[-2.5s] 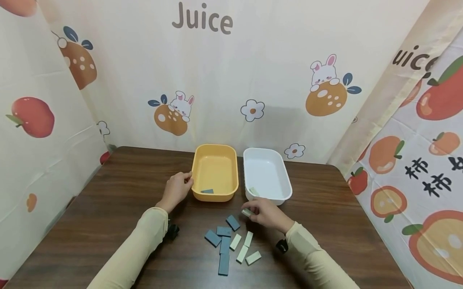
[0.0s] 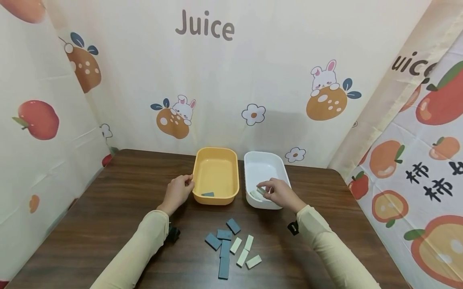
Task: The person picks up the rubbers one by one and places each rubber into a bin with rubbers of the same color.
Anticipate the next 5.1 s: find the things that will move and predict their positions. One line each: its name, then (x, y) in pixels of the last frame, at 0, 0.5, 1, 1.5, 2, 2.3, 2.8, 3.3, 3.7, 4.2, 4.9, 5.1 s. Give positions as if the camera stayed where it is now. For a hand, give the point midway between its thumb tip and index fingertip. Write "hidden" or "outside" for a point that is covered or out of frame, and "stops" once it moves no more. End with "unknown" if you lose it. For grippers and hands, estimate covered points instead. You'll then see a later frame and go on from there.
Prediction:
left hand: (192, 179) (192, 179) (192, 179) (192, 179) (192, 179) (192, 179) (192, 179) (192, 179) (193, 179) (195, 181) (210, 199) (213, 209)
right hand: (261, 193) (262, 192) (263, 193) (260, 195) (263, 187) (267, 185) (283, 184) (292, 188) (293, 192) stops

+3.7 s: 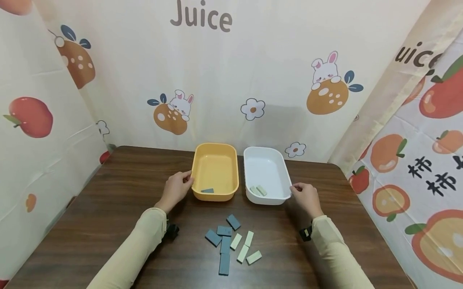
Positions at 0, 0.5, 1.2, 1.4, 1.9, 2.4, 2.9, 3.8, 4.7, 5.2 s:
dark blue rubber: (213, 237) (213, 237) (213, 237) (213, 237) (213, 237) (213, 239) (212, 239) (210, 238) (212, 222) (210, 205)
left hand: (192, 176) (194, 179) (209, 197) (212, 207) (218, 229) (216, 244) (212, 246) (210, 244) (212, 227) (211, 211)

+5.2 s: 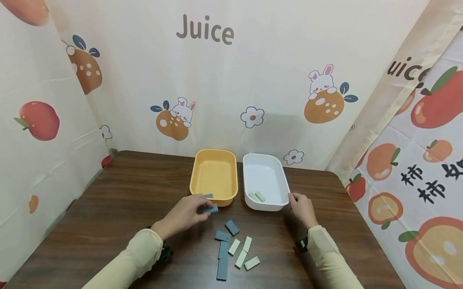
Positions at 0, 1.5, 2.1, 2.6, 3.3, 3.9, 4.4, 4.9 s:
dark blue rubber: (210, 209) (211, 189) (215, 192) (218, 193) stops
left hand: (211, 214) (212, 192) (216, 195) (219, 196) (221, 196) (218, 189) (212, 184) (205, 180)

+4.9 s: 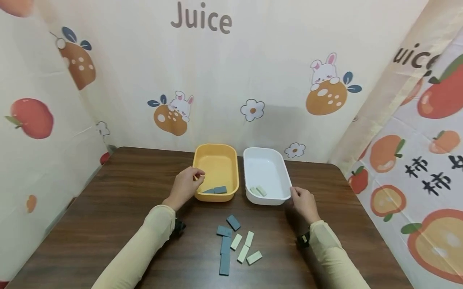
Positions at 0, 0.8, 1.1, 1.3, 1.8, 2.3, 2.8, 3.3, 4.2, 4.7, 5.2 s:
left hand: (205, 176) (193, 176) stops
right hand: (293, 190) (291, 190) (291, 191) (291, 191) (295, 195) (291, 194) (277, 201) (266, 214) (251, 235) (249, 241) (247, 245)

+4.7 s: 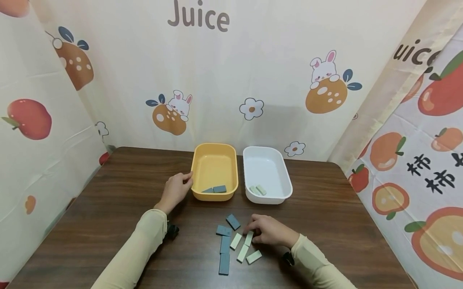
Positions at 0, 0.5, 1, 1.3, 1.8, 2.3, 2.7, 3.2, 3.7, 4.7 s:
pale green rubber: (249, 238) (248, 239) (251, 237) (251, 235) (252, 232) (253, 227) (254, 223) (256, 217) (257, 213) (266, 197)
right hand: (248, 240) (247, 245) (250, 243) (251, 240) (251, 236) (252, 231) (253, 227) (255, 222) (258, 217) (267, 201)

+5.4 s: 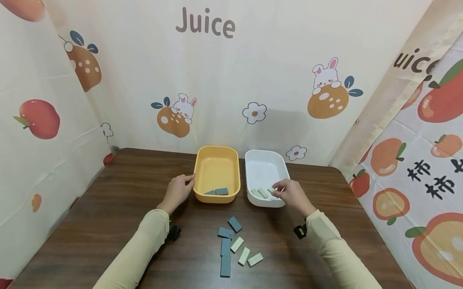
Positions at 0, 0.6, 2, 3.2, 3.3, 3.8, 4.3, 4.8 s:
right hand: (273, 193) (274, 191) (270, 194) (275, 183) (277, 183) (288, 181) (295, 185) (293, 189)

